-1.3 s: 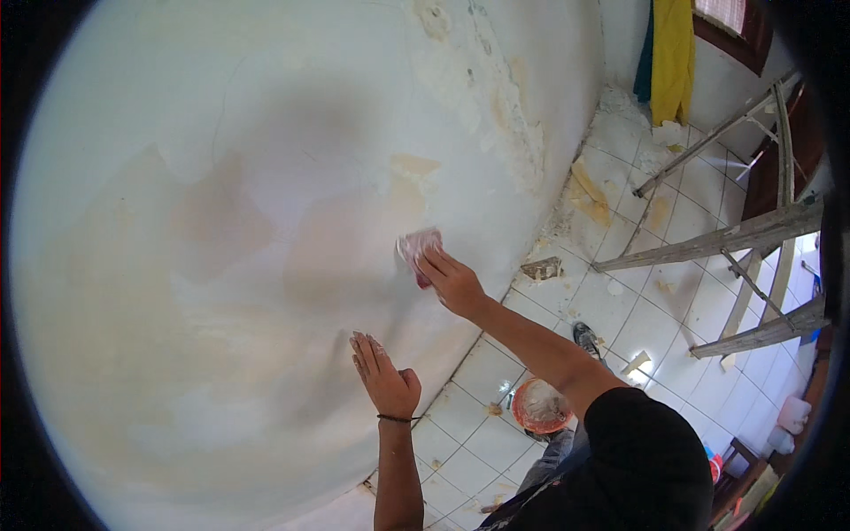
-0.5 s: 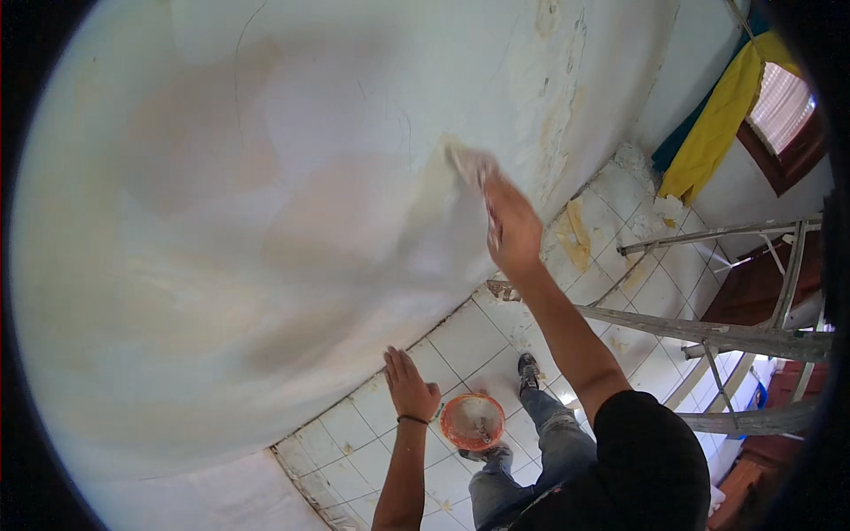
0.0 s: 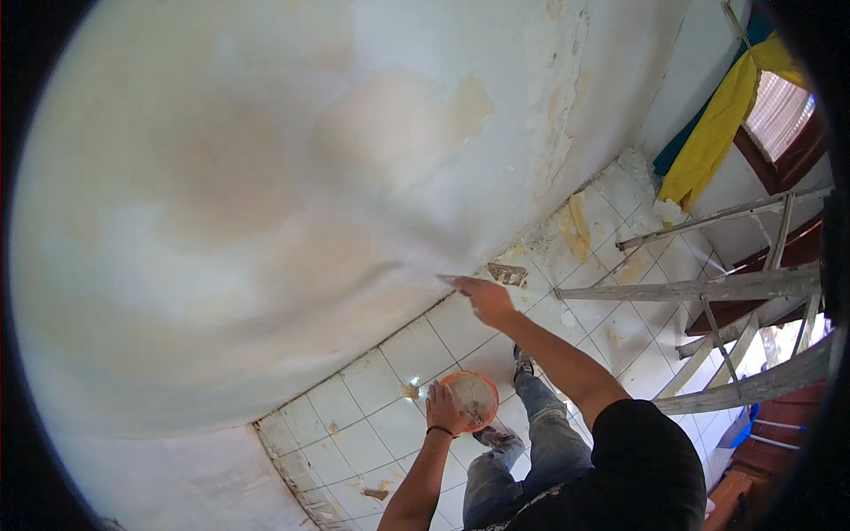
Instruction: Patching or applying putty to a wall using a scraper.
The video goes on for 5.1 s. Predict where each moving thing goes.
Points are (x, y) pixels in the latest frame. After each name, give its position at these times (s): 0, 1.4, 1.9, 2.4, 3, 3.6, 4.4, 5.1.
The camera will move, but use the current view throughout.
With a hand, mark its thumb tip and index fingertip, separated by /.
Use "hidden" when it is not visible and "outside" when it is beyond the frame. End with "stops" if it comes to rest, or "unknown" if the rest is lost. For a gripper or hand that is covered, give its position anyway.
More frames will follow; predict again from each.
wide red putty scraper: (450, 280) (428, 357) (427, 374) (420, 385) (416, 396) (420, 391) stops
narrow metal putty knife with dark handle: (474, 410) (474, 410) (474, 410) (474, 410) (455, 384) (472, 399) stops
left hand: (461, 412)/(442, 386) (439, 382)/(443, 380) (431, 382)/(432, 382) (419, 396)/(417, 397) (414, 405)/(414, 408) (417, 402)/(415, 402) stops
right hand: (470, 298)/(455, 285) (432, 358)/(427, 354) (452, 374)/(451, 363) (464, 356)/(462, 349) (471, 385)/(470, 381) (484, 389)/(482, 388) (484, 387)/(483, 384) (478, 383)/(479, 383)

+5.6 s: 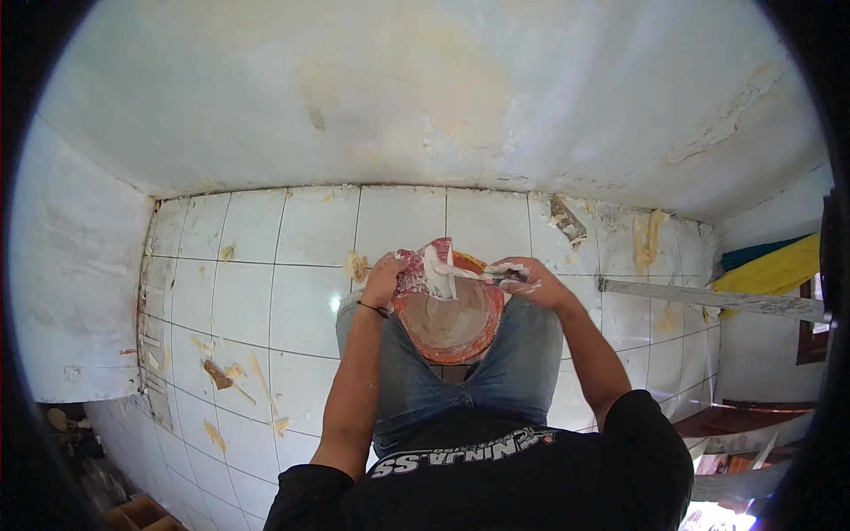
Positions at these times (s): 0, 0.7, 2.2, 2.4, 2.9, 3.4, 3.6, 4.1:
wide red putty scraper: (428, 271) (426, 273) (484, 179) (494, 152) (503, 185) (506, 134) (506, 103) (526, 48)
narrow metal putty knife with dark handle: (481, 276) (479, 284) (459, 316) stops
left hand: (403, 262)/(408, 258) (399, 259)/(408, 249) (363, 103)/(367, 126) (355, 90)/(368, 121) (357, 90)/(364, 109) (364, 94)/(370, 101) (367, 96)/(375, 102) (374, 95)/(383, 103)
right hand: (498, 290)/(485, 276) (502, 293)/(486, 293) (490, 174)/(487, 168) (499, 145)/(497, 139) (506, 178)/(510, 171) (504, 136)/(509, 125) (499, 102)/(508, 87) (506, 71)/(532, 50)

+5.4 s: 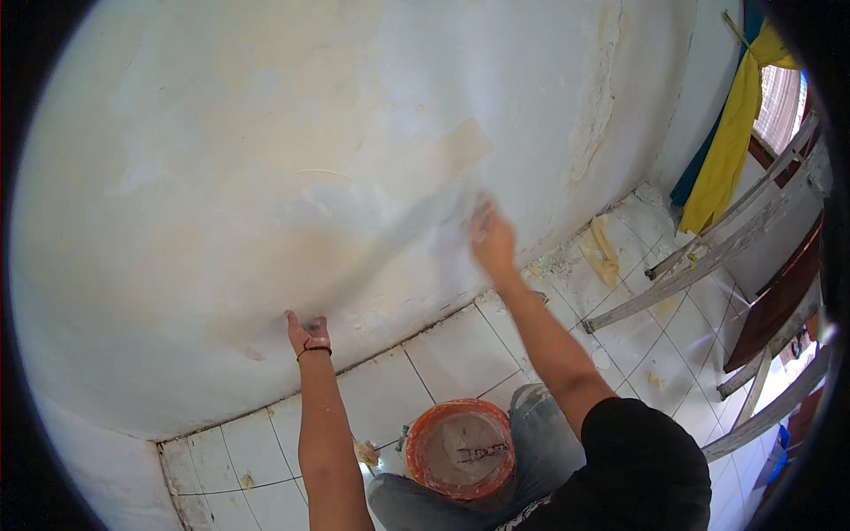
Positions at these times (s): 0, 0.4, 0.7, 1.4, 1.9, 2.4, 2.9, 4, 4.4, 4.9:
wide red putty scraper: (479, 215) (425, 149) (411, 197) (493, 128) (414, 148) (472, 176) (385, 198) (380, 225) (496, 144) (382, 166)
right hand: (476, 215)/(479, 195) (419, 178)/(429, 145) (425, 229)/(421, 192) (479, 131)/(492, 112) (431, 182)/(422, 148) (474, 185)/(474, 162) (417, 211)/(403, 188) (397, 244)/(384, 219) (487, 163)/(496, 142) (386, 210)/(375, 182)

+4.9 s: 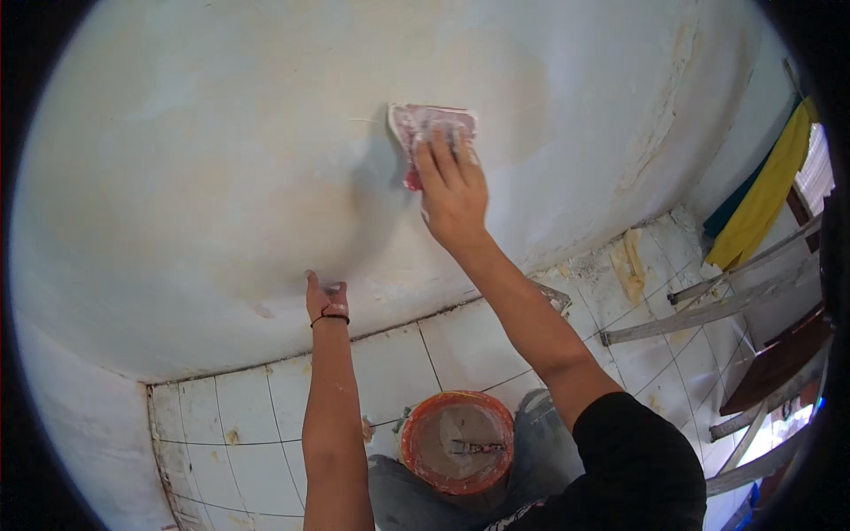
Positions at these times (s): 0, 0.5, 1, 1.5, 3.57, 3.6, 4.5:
wide red putty scraper: (432, 137) (537, 169) (452, 202) (395, 258) (483, 200) (468, 210) (462, 218)
right hand: (429, 183)/(423, 152) (522, 178)/(535, 159) (472, 235)/(467, 209) (413, 274)/(399, 253) (471, 227)/(480, 203) (459, 239)/(467, 214) (457, 253)/(453, 229)

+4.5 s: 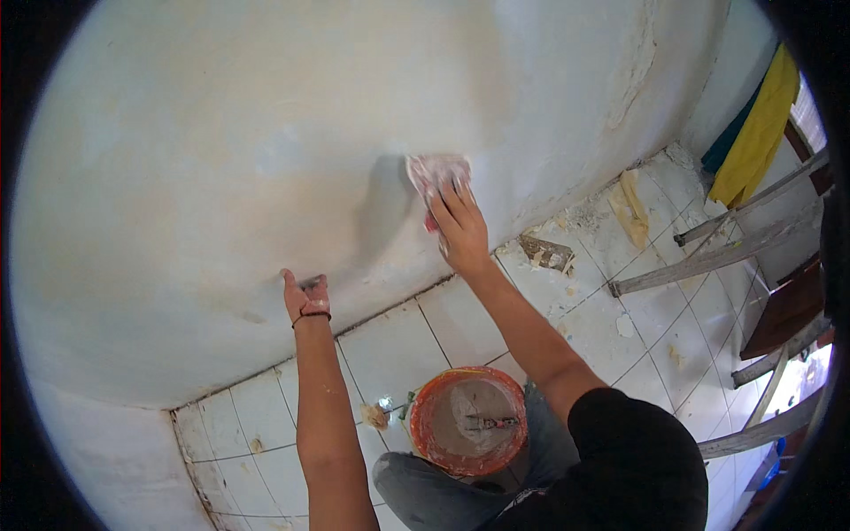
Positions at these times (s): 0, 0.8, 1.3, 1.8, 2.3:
wide red putty scraper: (437, 181) (404, 243) (448, 243) (424, 252) (418, 234)
right hand: (438, 220)/(427, 194) (425, 263)/(408, 242) (464, 267)/(447, 249) (450, 274)/(434, 253) (422, 268)/(412, 242)

